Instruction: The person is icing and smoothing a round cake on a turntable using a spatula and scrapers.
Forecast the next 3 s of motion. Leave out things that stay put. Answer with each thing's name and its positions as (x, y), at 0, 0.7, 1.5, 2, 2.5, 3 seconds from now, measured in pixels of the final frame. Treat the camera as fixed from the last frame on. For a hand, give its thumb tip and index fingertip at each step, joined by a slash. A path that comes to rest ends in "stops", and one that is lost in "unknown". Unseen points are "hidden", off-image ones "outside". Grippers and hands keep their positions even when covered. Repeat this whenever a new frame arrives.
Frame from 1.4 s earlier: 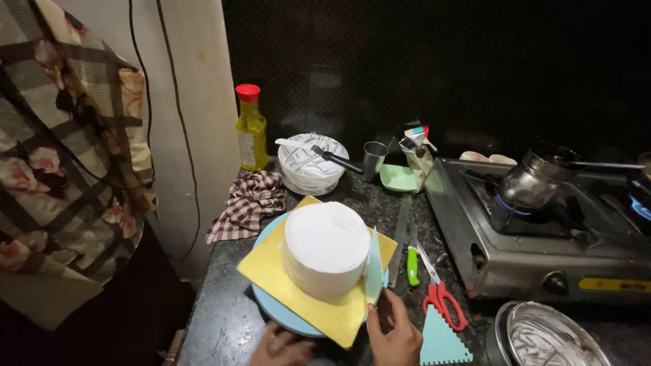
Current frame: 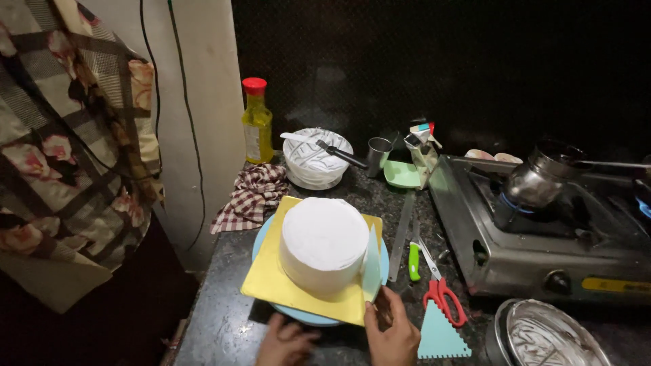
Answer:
light blue flat cake scraper: (371, 265) (372, 262) (369, 260) (362, 259) (370, 263) (424, 284)
left hand: (309, 342)/(301, 319) (331, 346)/(315, 315) (310, 333)/(295, 307) (301, 335)/(295, 317) unknown
right hand: (369, 304)/(383, 285) (368, 301)/(383, 283) (365, 298)/(381, 279) (361, 298)/(373, 278) (370, 301)/(385, 282) (431, 320)/(444, 308)

